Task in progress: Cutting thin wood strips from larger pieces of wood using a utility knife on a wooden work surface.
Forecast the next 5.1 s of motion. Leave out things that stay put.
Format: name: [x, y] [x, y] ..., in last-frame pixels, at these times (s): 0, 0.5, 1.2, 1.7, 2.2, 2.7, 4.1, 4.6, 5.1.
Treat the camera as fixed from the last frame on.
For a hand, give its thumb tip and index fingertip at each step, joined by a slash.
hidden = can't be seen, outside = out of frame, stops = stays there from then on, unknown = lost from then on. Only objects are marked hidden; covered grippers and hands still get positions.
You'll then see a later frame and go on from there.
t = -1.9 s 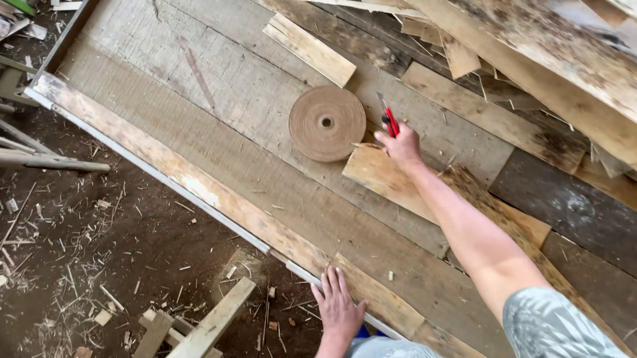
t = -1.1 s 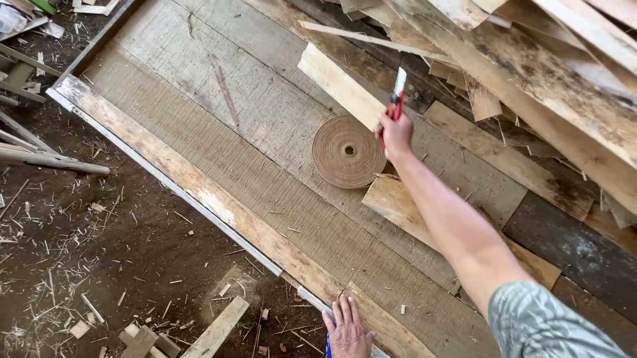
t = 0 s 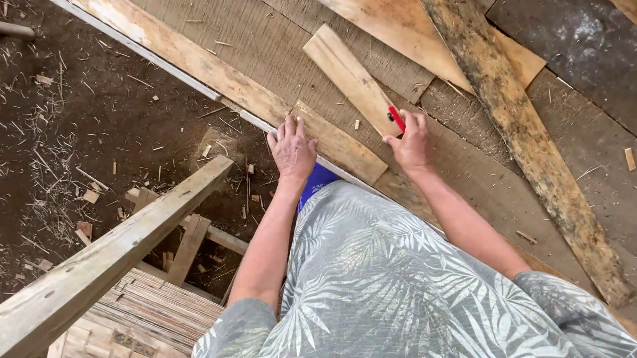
red utility knife: [396, 118] [410, 145] [398, 172] [393, 170] [391, 167] [392, 166] [426, 151] [392, 158] [529, 172]
short pale wood strip: [353, 82] [346, 106] [327, 148] [325, 149] [327, 148] [329, 151] [392, 110] stops
short dark-stained wood strip: [340, 144] [340, 144] [340, 144] [340, 144] [340, 144] [340, 144] [340, 144] [337, 144] [465, 127]
left hand: [316, 143]/[300, 120] [308, 132]/[291, 116] [303, 139]/[275, 126] [297, 139]/[282, 133] [306, 139]/[290, 132] [307, 143]/[291, 148] [285, 113]/[284, 93] [276, 114]/[277, 92] [279, 108]/[280, 92]
right hand: [386, 140]/[401, 113] [398, 155]/[403, 150] [390, 177]/[392, 168] [384, 177]/[389, 172] [380, 178]/[388, 178] [380, 177]/[383, 172] [417, 156]/[421, 157] [383, 173]/[389, 166] [506, 169]/[511, 167]

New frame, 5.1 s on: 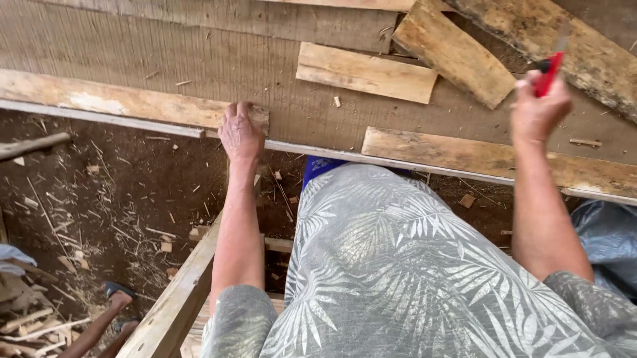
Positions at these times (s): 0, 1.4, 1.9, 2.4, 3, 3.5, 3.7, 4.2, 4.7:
red utility knife: [550, 70] [444, 116] [359, 110] [365, 109] [366, 103] [365, 104] [382, 116] [380, 71] [436, 91]
short pale wood strip: [365, 73] [359, 109] [353, 140] [351, 131] [354, 130] [349, 124] [341, 122] [338, 75] [351, 115]
left hand: [257, 118]/[251, 103] [296, 93]/[296, 83] [318, 106]/[321, 100] [324, 100]/[324, 94] [324, 103]/[325, 93] [305, 95]/[306, 92] [291, 95]/[290, 93] [316, 101]/[317, 103] [288, 99]/[294, 90]
right hand: [521, 77]/[526, 73] [415, 123]/[430, 122] [346, 123]/[354, 119] [349, 117]/[358, 120] [346, 118]/[356, 113] [350, 125]/[363, 121] [373, 135]/[378, 130] [359, 87]/[371, 70] [411, 102]/[419, 100]

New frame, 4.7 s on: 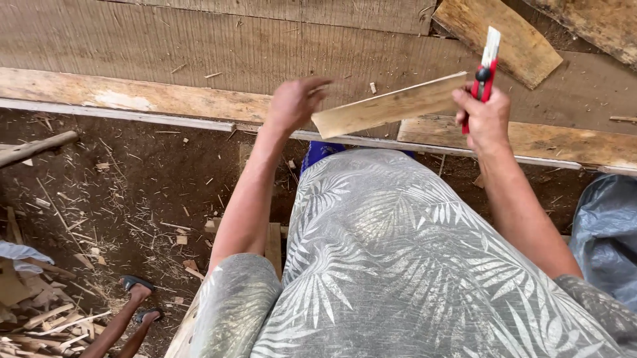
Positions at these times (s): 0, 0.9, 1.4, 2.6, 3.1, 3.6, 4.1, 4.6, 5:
red utility knife: [484, 78] [468, 121] [449, 128] [448, 119] [442, 117] [437, 112] [436, 113] [436, 112] [442, 114]
short pale wood strip: [390, 105] [390, 119] [375, 124] [371, 121] [369, 120] stops
left hand: [329, 92]/[334, 82] [226, 107]/[212, 96] [288, 121]/[290, 102] [304, 124]/[311, 100] [309, 119]/[311, 98] [329, 125]/[353, 105] [347, 129]/[354, 102] [367, 130]/[384, 111] [372, 128]/[390, 105]
right hand: [456, 90]/[464, 87] [444, 124]/[454, 124] [426, 129]/[437, 130] [431, 122]/[437, 117] [429, 116]/[436, 112] [422, 118]/[434, 110] [421, 120]/[432, 115] [424, 118]/[433, 115] [429, 122]/[438, 117]

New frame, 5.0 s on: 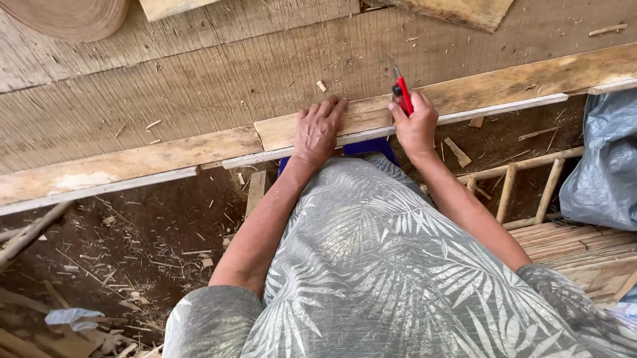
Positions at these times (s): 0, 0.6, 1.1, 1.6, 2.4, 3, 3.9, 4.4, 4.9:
red utility knife: [402, 92] [389, 126] [397, 142] [386, 143] [372, 131] [369, 135] [405, 121] [402, 126] [376, 134]
right hand: [392, 104]/[399, 97] [385, 142]/[389, 123] [393, 156]/[398, 131] [385, 157]/[388, 132] [369, 148]/[372, 120] [367, 158]/[373, 129] [397, 134]/[404, 119] [399, 137]/[406, 118] [374, 152]/[377, 125]

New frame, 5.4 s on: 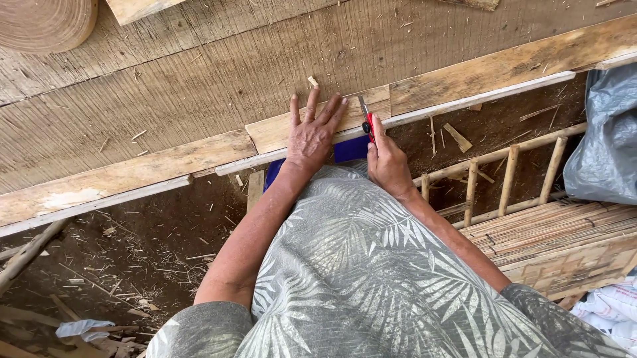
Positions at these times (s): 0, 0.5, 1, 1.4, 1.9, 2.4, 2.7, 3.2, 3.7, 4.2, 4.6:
red utility knife: [368, 124] [366, 126] [370, 135] [403, 129] [400, 105] [342, 64] [332, 57] [328, 55] [327, 58] [332, 69] [336, 79]
short pale wood strip: [318, 119] [319, 119] [319, 119] [321, 122] [274, 61] stops
left hand: [322, 130]/[346, 101] [333, 125]/[346, 102] [335, 125]/[344, 99] [337, 115]/[337, 109] [289, 55]/[287, 20] [312, 55]/[294, 17] [311, 55]/[296, 17] [313, 51]/[302, 17] [311, 51]/[302, 17] [314, 46]/[300, 11] [317, 45]/[300, 11]
right hand: [369, 143]/[370, 111] [368, 151]/[370, 120] [374, 163]/[375, 133] [401, 145]/[413, 115] [399, 122]/[411, 89] [350, 87]/[348, 50] [342, 79]/[337, 42] [337, 77]/[334, 40] [338, 85]/[336, 48] [343, 98]/[342, 64] [346, 108]/[347, 74]

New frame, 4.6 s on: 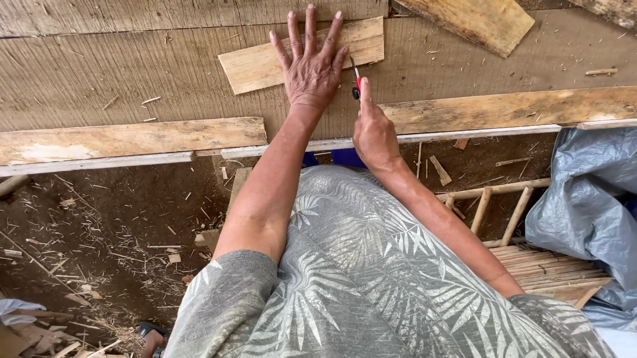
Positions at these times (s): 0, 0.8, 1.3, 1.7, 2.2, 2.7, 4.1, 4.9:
red utility knife: [357, 84] [357, 61] [356, 59] [356, 58] [354, 57] [355, 56] [355, 70] [356, 84]
right hand: [360, 113]/[369, 82] [362, 86]/[366, 52] [361, 85]/[363, 47] [361, 84]/[363, 47] [361, 84]/[361, 47] [362, 82]/[363, 45] [361, 97]/[362, 62] [362, 114]/[366, 81]

